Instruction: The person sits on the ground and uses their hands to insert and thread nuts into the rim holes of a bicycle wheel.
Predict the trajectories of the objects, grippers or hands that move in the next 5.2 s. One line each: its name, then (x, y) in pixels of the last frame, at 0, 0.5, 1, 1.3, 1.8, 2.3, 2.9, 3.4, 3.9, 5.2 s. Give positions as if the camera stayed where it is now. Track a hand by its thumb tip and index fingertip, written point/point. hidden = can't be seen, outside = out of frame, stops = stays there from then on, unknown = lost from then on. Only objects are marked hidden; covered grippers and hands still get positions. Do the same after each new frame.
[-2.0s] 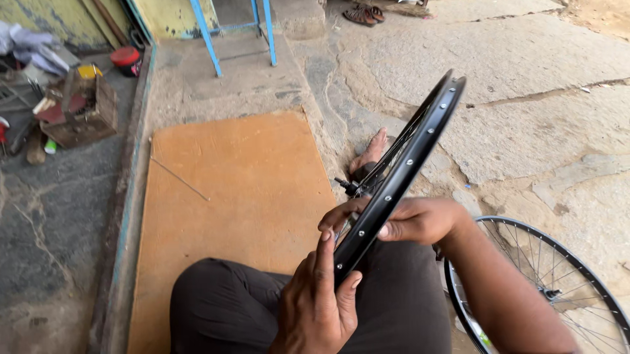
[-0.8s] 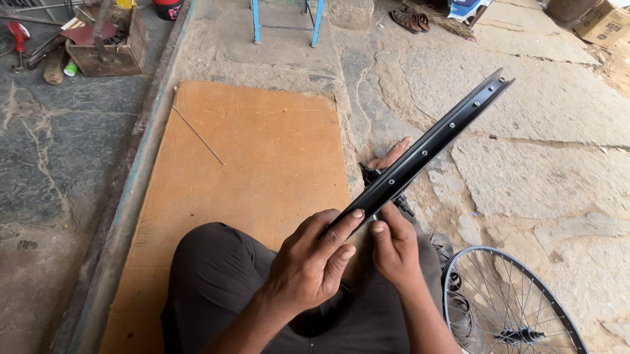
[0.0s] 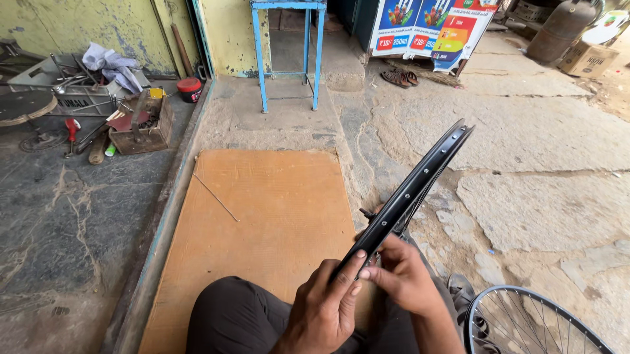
black spoked bicycle wheel: (406, 199) (414, 204) (422, 216) (409, 210) (412, 208) (408, 201) (418, 225) (416, 222) stops
left hand: (358, 282)/(361, 250) (350, 279)/(355, 249) (361, 295)/(367, 265) (340, 282)/(346, 252) (346, 289)/(351, 262) (355, 293)/(357, 262) (359, 299)/(339, 254) (377, 305)/(355, 259) (376, 299)/(354, 252) (367, 317)/(353, 275)
right hand: (361, 268)/(361, 252) (360, 260)/(353, 242) (345, 248)/(350, 252) (354, 272)/(353, 247) (364, 276)/(353, 273) (363, 280)/(354, 258) (388, 288)/(363, 271) (383, 286)/(384, 266) (395, 297)/(384, 270) (396, 262)/(397, 252)

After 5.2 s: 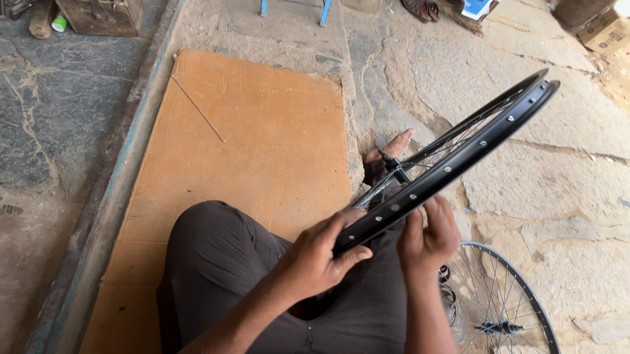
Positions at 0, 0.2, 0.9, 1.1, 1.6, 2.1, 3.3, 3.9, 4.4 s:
black spoked bicycle wheel: (438, 167) (446, 167) (441, 159) (441, 162) (435, 162) (443, 162) (436, 171) (404, 148) (426, 155)
left hand: (371, 254)/(362, 210) (396, 248)/(383, 192) (396, 244)/(386, 190) (391, 245)/(378, 192) (387, 248)/(376, 196) (388, 254)/(378, 198) (369, 256)/(356, 204) (355, 248)/(336, 194) (387, 246)/(376, 204)
right hand: (408, 204)/(409, 194) (433, 201)/(437, 189) (418, 192)/(408, 177) (407, 199)/(404, 186) (418, 200)/(391, 173) (389, 200)/(396, 191) (396, 230)/(379, 203) (382, 166)/(379, 155) (415, 187)/(394, 174)

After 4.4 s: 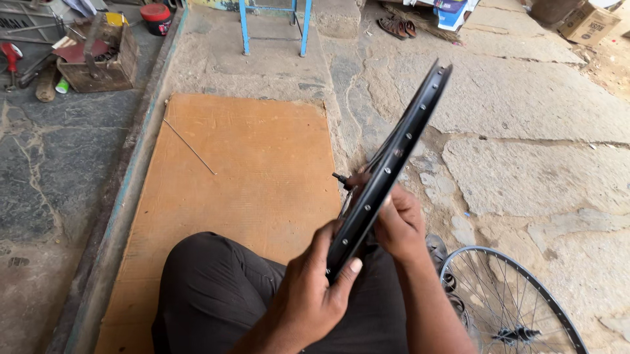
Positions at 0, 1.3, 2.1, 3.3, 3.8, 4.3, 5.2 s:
black spoked bicycle wheel: (386, 169) (404, 184) (410, 170) (416, 191) (410, 182) (412, 184) (411, 190)
small round silver spoke wrench: hidden (382, 212) (447, 183) (392, 201) hidden hidden (374, 218)
left hand: (358, 258)/(345, 220) (352, 275)/(332, 212) (362, 248)/(352, 217) (340, 270)/(341, 241) (349, 268)/(342, 226) (339, 269)/(340, 222) (326, 276)/(328, 237)
right hand: (383, 200)/(364, 190) (393, 241)/(379, 213) (437, 184)/(439, 175) (430, 208)/(394, 175) (392, 199)/(407, 178) (415, 216)/(381, 201) (381, 229)/(377, 213)

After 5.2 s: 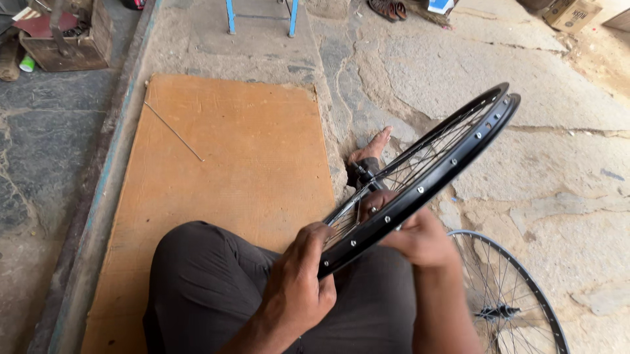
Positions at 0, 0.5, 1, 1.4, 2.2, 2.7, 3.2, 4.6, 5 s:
black spoked bicycle wheel: (415, 182) (416, 170) (413, 165) (420, 172) (415, 178) (417, 170) (419, 172) (422, 172) (411, 162)
small round silver spoke wrench: (375, 210) (408, 195) (440, 180) (400, 186) (398, 186) (419, 196) (439, 205) hidden hidden
left hand: (324, 269)/(328, 229) (351, 269)/(352, 229) (350, 257)/(351, 217) (350, 269)/(355, 224) (346, 273)/(346, 219) (344, 269)/(343, 220) (350, 262)/(343, 198) (338, 251)/(336, 190) (356, 240)/(352, 191)
right hand: (382, 222)/(378, 204) (396, 195)/(407, 193) (432, 191)/(435, 176) (406, 185)/(398, 176) (416, 202)/(411, 189) (386, 206)/(396, 181) (420, 214)/(441, 190) (412, 214)/(378, 213) (382, 195)/(394, 171)

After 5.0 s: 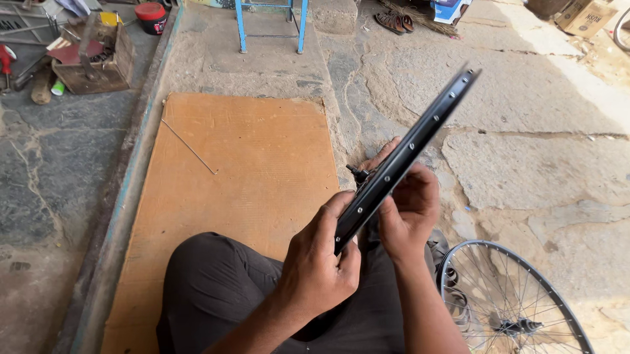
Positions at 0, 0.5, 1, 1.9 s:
left hand: (352, 239)/(346, 191) (338, 245)/(341, 190) (339, 248)/(343, 196) (335, 259)/(324, 197)
right hand: (377, 194)/(389, 169) (384, 189)/(368, 174) (366, 187)/(374, 179) (360, 198)/(363, 183)

